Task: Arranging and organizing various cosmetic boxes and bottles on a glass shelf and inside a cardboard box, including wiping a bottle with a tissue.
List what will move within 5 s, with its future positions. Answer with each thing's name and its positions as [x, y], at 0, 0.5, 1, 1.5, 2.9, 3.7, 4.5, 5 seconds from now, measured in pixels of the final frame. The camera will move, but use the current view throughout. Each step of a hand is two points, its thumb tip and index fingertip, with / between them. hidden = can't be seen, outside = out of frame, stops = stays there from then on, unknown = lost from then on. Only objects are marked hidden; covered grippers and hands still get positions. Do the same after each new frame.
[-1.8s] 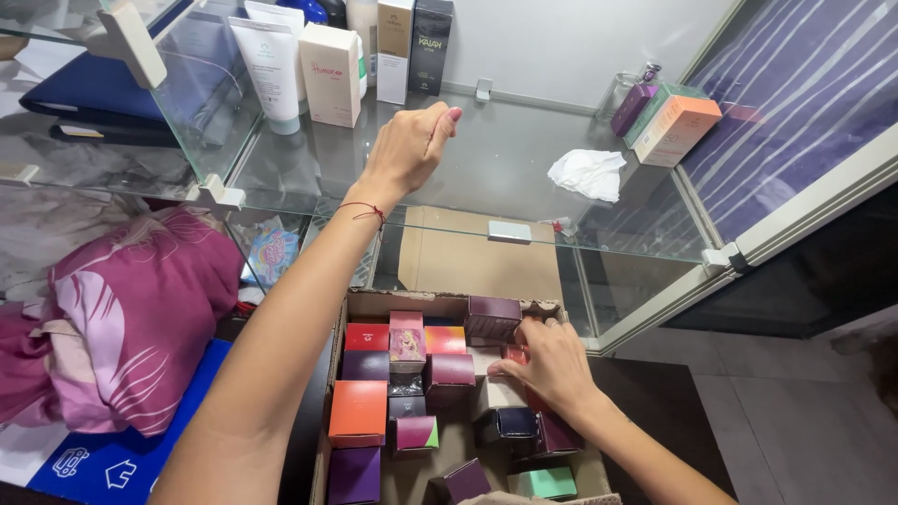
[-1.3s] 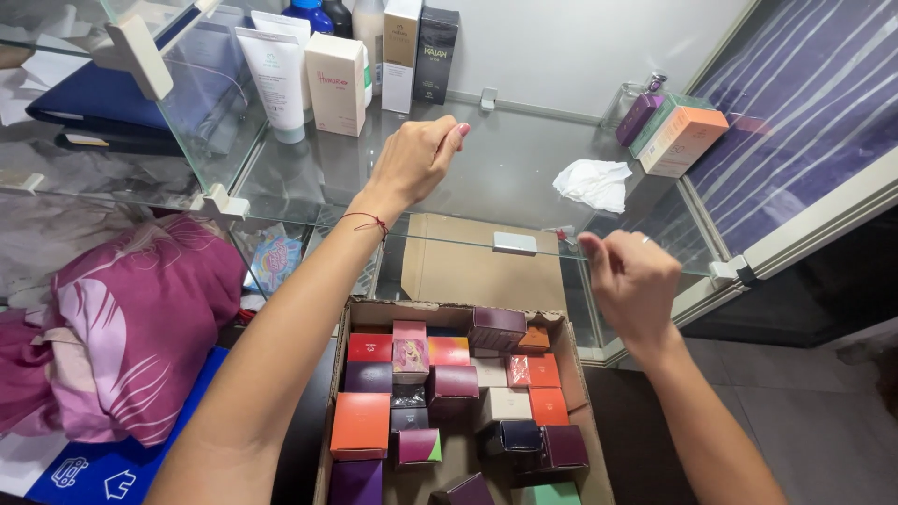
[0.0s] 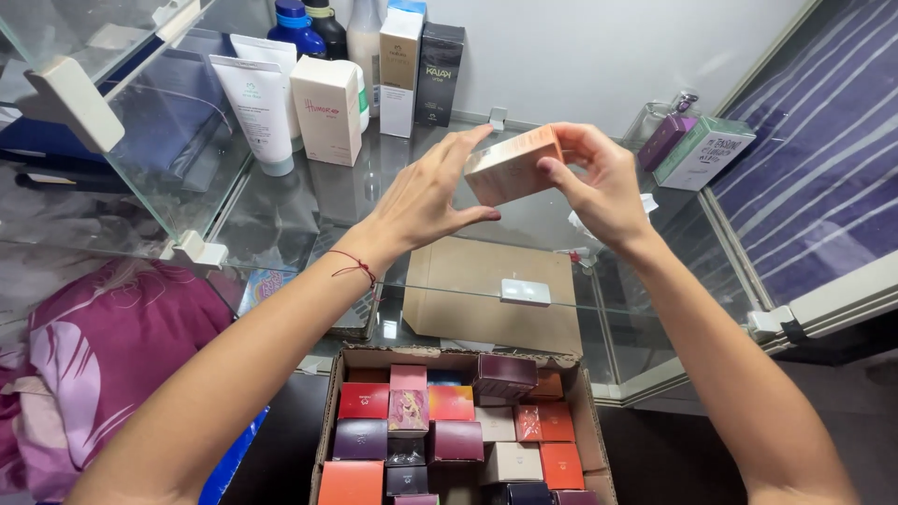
orange and white sunscreen box: [514, 166] [503, 164] [497, 137] [500, 157] outside [461, 481] stops
left hand: [496, 214]/[493, 128] [477, 207]/[481, 141] [486, 170]/[464, 131] [465, 138]/[468, 191] [446, 136]/[461, 160] [455, 140]/[459, 181] stops
right hand: [539, 159]/[547, 125] [532, 146]/[532, 122] [562, 132]/[542, 100] [516, 164]/[521, 127] outside/[529, 463] [475, 492]/[486, 471] outside outside

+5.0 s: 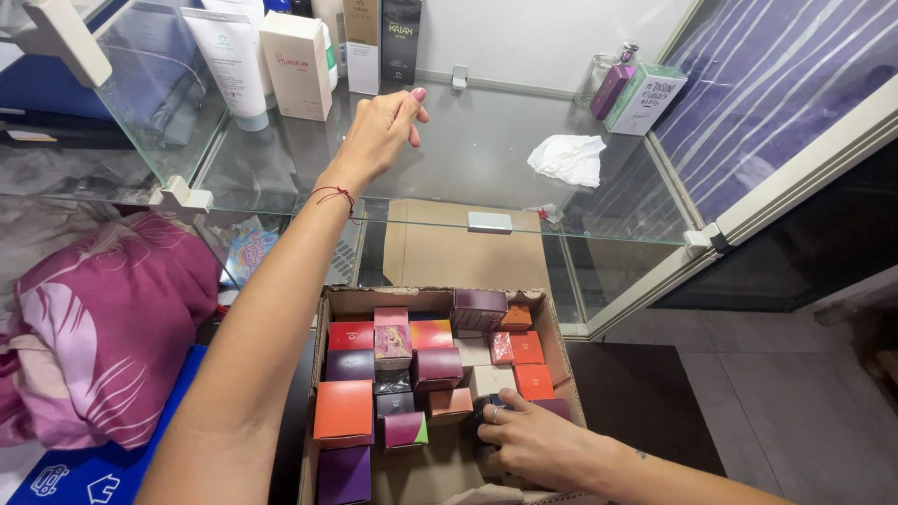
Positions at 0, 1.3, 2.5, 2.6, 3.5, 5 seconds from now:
green perfume box with lettering: [645, 100] [630, 109] [475, 112] [475, 110] [472, 114] [490, 266]
left hand: [418, 89]/[425, 131] [448, 144]/[439, 152] [468, 155]/[449, 102] [468, 152]/[449, 102] [453, 101]/[442, 141] [425, 103]/[437, 132]
right hand: [506, 457]/[510, 466] [637, 110]/[648, 78] [520, 82]/[500, 63] [521, 79]/[501, 59] [487, 103]/[486, 79] [506, 284]/[507, 232]

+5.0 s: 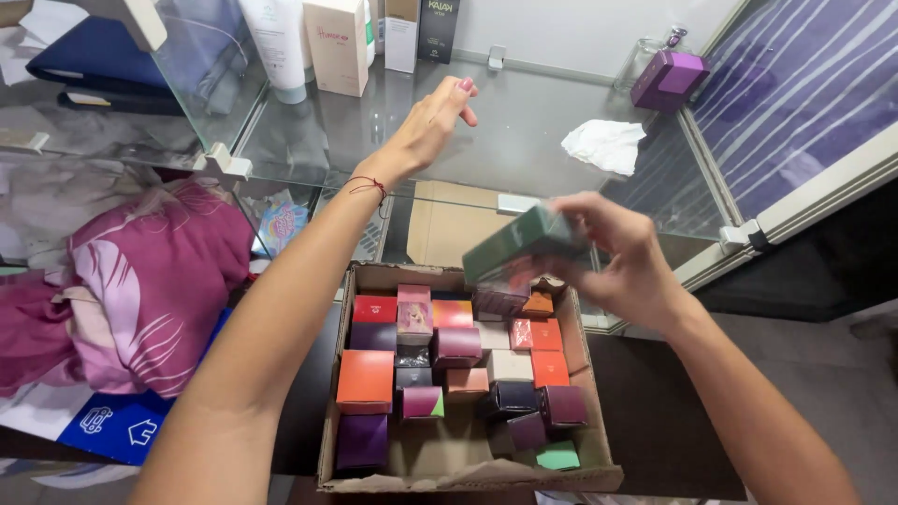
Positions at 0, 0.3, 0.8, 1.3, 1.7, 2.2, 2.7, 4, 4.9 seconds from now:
green perfume box with lettering: [522, 247] [453, 420] [412, 427] [413, 437] [413, 440] [410, 443] [412, 434] stops
cream Humor perfume box: [338, 45] [338, 45] [338, 45] [338, 45] [338, 45] [338, 45] [338, 45] [384, 19] [525, 88]
left hand: [465, 82]/[474, 112] [454, 93]/[474, 108] [450, 96]/[471, 109] [448, 95]/[470, 110] [448, 94]/[468, 108] [446, 98]/[468, 109] [440, 104]/[456, 106] [376, 39]/[398, 18] [499, 139]/[531, 56]
right hand: [536, 267]/[541, 215] [471, 438]/[461, 409] [417, 444]/[419, 410] [420, 456]/[411, 416] [427, 428]/[396, 438] [413, 426]/[391, 432] [523, 194]/[529, 202] [522, 110]/[527, 97] [542, 92]/[551, 54]

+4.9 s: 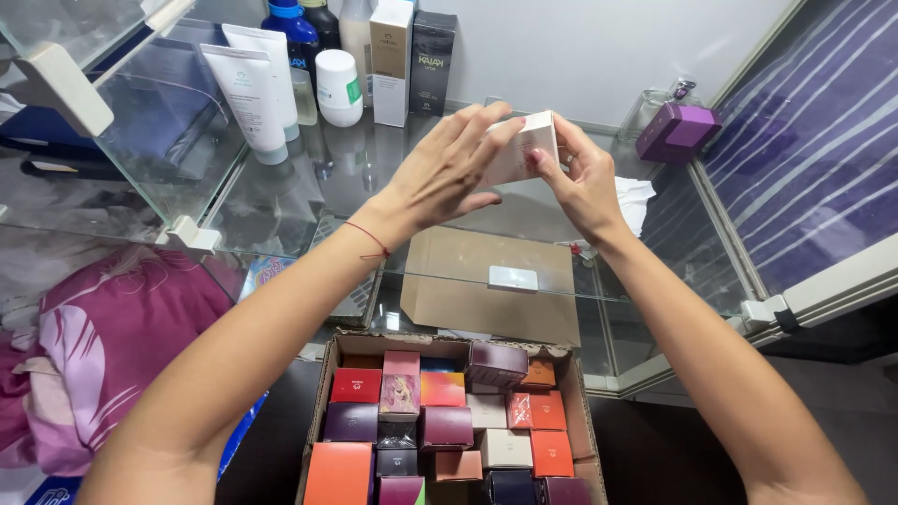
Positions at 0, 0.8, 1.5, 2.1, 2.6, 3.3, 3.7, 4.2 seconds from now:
cream Humor perfume box: [516, 149] [508, 149] [499, 148] [516, 152] [513, 151] [558, 227] [489, 486] [455, 489]
left hand: [491, 197]/[522, 119] [478, 189]/[484, 132] [476, 138]/[486, 137] [483, 170]/[482, 146] [479, 164]/[481, 144] [471, 168]/[456, 144] [436, 157]/[447, 173] [432, 154]/[440, 175]
right hand: [536, 151]/[546, 111] [542, 145]/[547, 108] [517, 167]/[540, 108] [532, 146]/[542, 132] [548, 136]/[539, 125] [585, 251]/[607, 200] outside/[499, 468] outside/[469, 486]

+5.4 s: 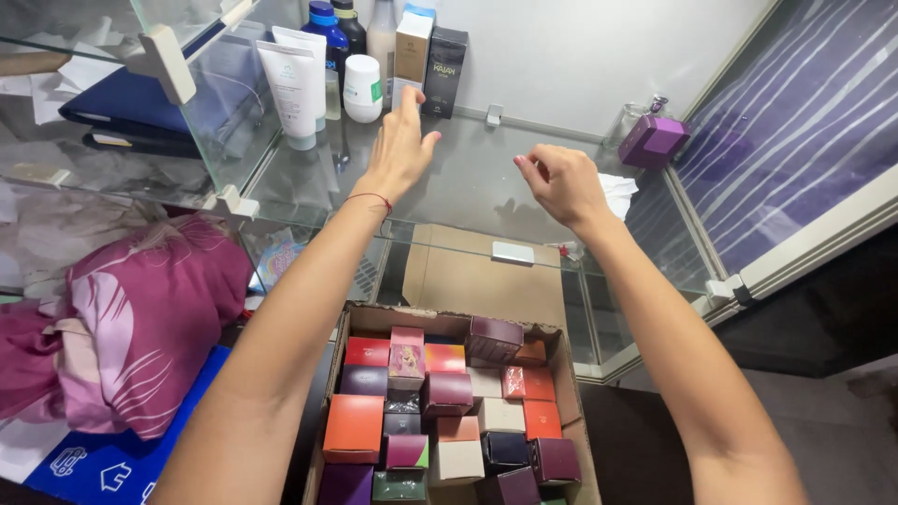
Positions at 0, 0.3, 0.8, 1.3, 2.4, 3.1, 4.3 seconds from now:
black Kaiak box: [445, 72] [445, 72] [467, 65] [479, 85] [518, 132] [505, 133] [575, 197]
left hand: [434, 136]/[420, 107] [445, 99]/[475, 48] [478, 87]/[466, 52] [487, 97]/[510, 87] [493, 170]/[504, 121] [482, 113]/[464, 144] [470, 115]/[485, 138]
right hand: [520, 160]/[537, 176] [511, 158]/[525, 173] [509, 157]/[524, 172] [531, 129]/[533, 126] [551, 117]/[548, 99] [524, 132]/[534, 99] [621, 184]/[621, 153]

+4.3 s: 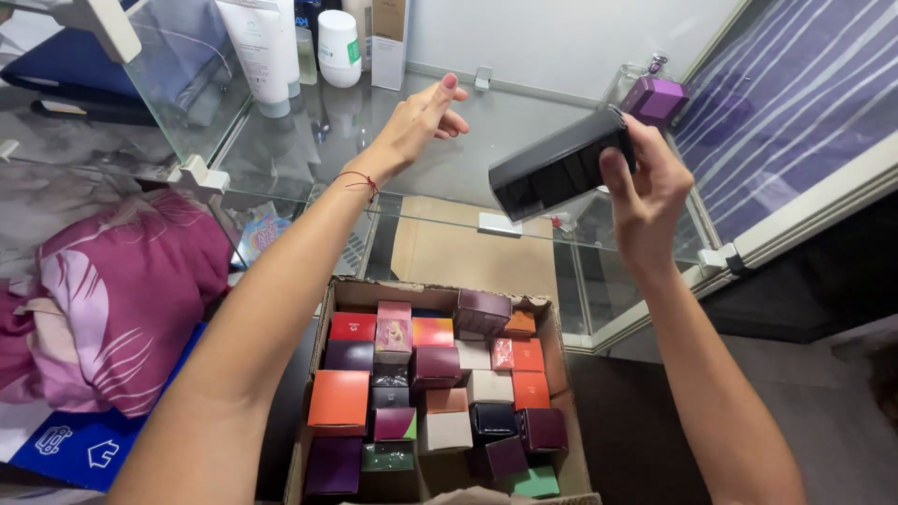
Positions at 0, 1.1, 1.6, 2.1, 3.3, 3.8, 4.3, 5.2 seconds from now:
black Kaiak box: [561, 166] [456, 461] [468, 466] [468, 466] hidden hidden hidden hidden
tall gold and white box: [389, 41] [389, 41] [389, 41] [389, 41] [498, 97] stops
left hand: [449, 76]/[469, 103] [446, 105]/[460, 129] [449, 124]/[455, 134] [417, 83]/[396, 34] [499, 115]/[492, 82] [466, 150]/[464, 100] [465, 130]/[470, 91] [470, 113]/[472, 114]
right hand: [609, 151]/[611, 117] [456, 457]/[456, 449] [515, 264]/[524, 276] [516, 120]/[528, 134] [496, 120]/[509, 84] [535, 93]/[539, 61] [532, 91]/[538, 53] [519, 92]/[518, 84]

